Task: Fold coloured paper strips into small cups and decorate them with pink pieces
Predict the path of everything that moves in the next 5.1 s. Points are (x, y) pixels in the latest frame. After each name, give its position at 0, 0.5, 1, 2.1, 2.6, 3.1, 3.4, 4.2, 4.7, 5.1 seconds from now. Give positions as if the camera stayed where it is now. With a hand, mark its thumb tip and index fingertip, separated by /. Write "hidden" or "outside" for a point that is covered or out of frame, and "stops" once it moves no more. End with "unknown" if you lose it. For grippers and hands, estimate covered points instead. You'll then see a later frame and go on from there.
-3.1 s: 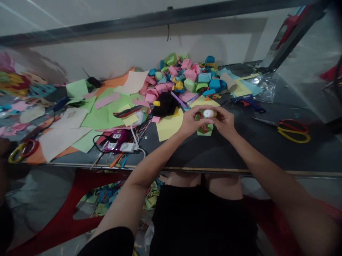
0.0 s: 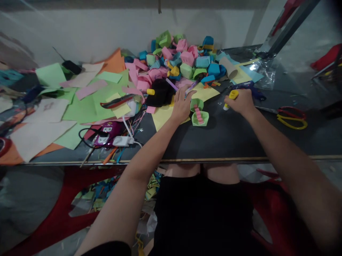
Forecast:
yellow glue stick: (231, 98) (228, 97) (230, 91) (232, 86) (234, 87) (236, 94) (239, 92) (238, 99) (243, 99) (243, 95)
right hand: (225, 96)/(232, 98) (223, 96)/(229, 98) (224, 92)/(229, 95) (228, 87)/(232, 89) (230, 88)/(233, 89) (232, 93)/(238, 94) (235, 92)/(240, 92) (234, 97)/(237, 101) (237, 97)/(239, 101) (237, 95)/(239, 100)

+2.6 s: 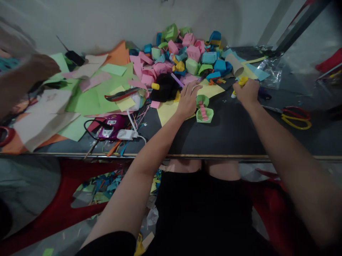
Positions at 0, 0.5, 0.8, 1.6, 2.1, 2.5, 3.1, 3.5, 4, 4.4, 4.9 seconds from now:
yellow glue stick: (240, 85) (242, 92) (245, 90) (243, 97) (248, 97) (248, 93) (261, 87) (237, 88) (247, 92) (243, 95) (247, 101)
left hand: (195, 96)/(202, 87) (194, 96)/(200, 86) (193, 96)/(200, 86) (197, 95)/(201, 88) (195, 96)/(201, 88) (196, 96)/(201, 89) (194, 93)/(198, 87) (201, 97)/(201, 90) (200, 97)/(203, 93) (201, 99)/(205, 95) (199, 97)/(202, 93)
right hand: (235, 85)/(239, 87) (237, 90)/(244, 91) (240, 90)/(246, 90) (239, 95)/(242, 99) (242, 94)/(244, 99) (242, 93)/(244, 98) (258, 78)/(253, 85) (244, 78)/(240, 86) (242, 95)/(252, 93) (240, 100)/(249, 96) (247, 100)/(247, 103)

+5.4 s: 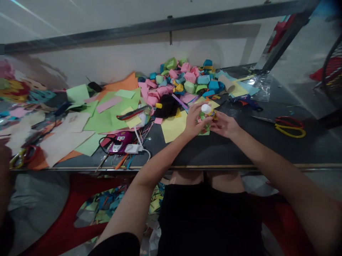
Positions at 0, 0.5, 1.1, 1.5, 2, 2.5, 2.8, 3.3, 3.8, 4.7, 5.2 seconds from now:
yellow glue stick: (208, 112) (205, 111) (204, 114) (208, 118) (215, 112) (209, 116) (208, 117) (207, 121) (155, 79) (136, 96) (136, 96)
small yellow glue cap: (159, 105) (159, 105) (159, 105) (160, 106) (161, 107) (196, 105) (198, 108) (202, 115) (145, 87) hidden hidden
green paper cup box with pink insert: (204, 129) (204, 129) (204, 129) (204, 129) (204, 129) (204, 129) (204, 129) (204, 129) (204, 129) (199, 119) (200, 120)
left hand: (210, 116)/(208, 106) (207, 112)/(208, 110) (207, 116)/(206, 114) (178, 101)/(177, 100) (165, 106)/(164, 102) (192, 103)/(199, 103) (193, 104)/(200, 108) (203, 116)/(202, 116) (154, 86)/(154, 86) (197, 113)/(196, 103) (197, 121)/(198, 112)
right hand: (213, 110)/(211, 113) (213, 104)/(210, 119) (209, 114)/(202, 123) (199, 125)/(200, 125) (206, 120)/(208, 120) (202, 119)/(210, 124) (201, 120)/(210, 125) (202, 125)/(210, 128) (202, 120)/(208, 114) (201, 125)/(200, 124) (208, 122)/(204, 117)

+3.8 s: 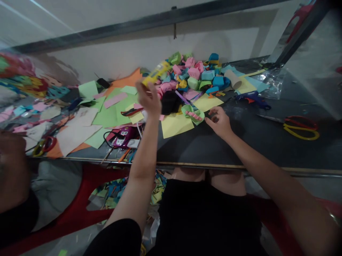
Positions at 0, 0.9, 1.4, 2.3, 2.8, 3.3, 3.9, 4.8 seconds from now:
yellow glue stick: (157, 74) (140, 91) stops
green paper cup box with pink insert: (193, 114) (199, 116) (200, 117) (207, 119) (207, 119) (209, 118) (208, 117) (203, 124)
left hand: (155, 81)/(156, 82) (199, 110)/(199, 99) (199, 118)/(200, 109) (204, 121)/(208, 112) (201, 120)/(209, 117) (200, 124)/(209, 117) (203, 122)/(208, 112) (201, 113)/(201, 119)
right hand: (204, 118)/(210, 111) (202, 122)/(202, 121) (211, 120)/(207, 114) (203, 125)/(207, 102) (203, 124)/(204, 108) (204, 123)/(204, 109) (206, 122)/(206, 107) (201, 125)/(203, 115)

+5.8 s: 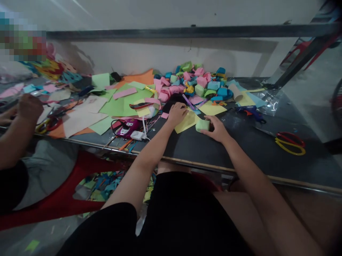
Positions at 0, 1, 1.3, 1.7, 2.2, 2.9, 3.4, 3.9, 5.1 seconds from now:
pink paper strip: (197, 100) (198, 100) (195, 90) (196, 104) (209, 110) (208, 119) (206, 115) (208, 118) (207, 127)
left hand: (188, 110)/(189, 111) (193, 105)/(192, 105) (190, 92)/(189, 94) (189, 103)/(191, 107) (195, 107)/(193, 111) (196, 108)/(198, 114) (199, 107)/(197, 106) (202, 108)/(199, 103) (206, 116)/(202, 119)
right hand: (201, 130)/(203, 116) (209, 122)/(206, 118) (210, 119)/(208, 116) (209, 122)/(213, 108) (214, 115)/(214, 114) (218, 117)/(215, 120) (210, 119)/(214, 114) (199, 114)/(202, 119) (207, 116)/(209, 119)

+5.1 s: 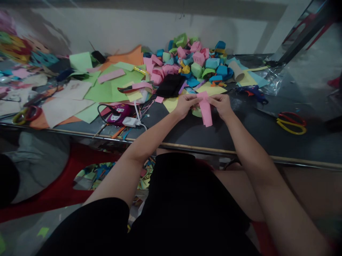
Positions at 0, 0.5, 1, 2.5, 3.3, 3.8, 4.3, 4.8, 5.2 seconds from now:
green paper cup box with pink insert: (197, 112) (197, 112) (197, 112) (197, 112) (197, 112) (204, 122) (202, 124) (204, 116) (185, 93)
pink paper strip: (205, 109) (204, 107) (198, 97) (198, 91) (202, 100) (201, 105) (202, 107) (215, 97) (222, 99)
left hand: (203, 97)/(199, 102) (201, 97)/(198, 99) (193, 87)/(190, 92) (203, 103)/(202, 100) (205, 108)/(205, 104) (205, 114)/(207, 111) (203, 116)/(207, 108) (205, 126)/(208, 113) (194, 93)/(188, 83)
right hand: (205, 97)/(207, 101) (201, 101)/(204, 106) (199, 105)/(202, 108) (203, 97)/(207, 105) (200, 103)/(207, 108) (200, 103)/(206, 107) (205, 95)/(207, 99) (230, 82)/(220, 88) (227, 84)/(220, 88)

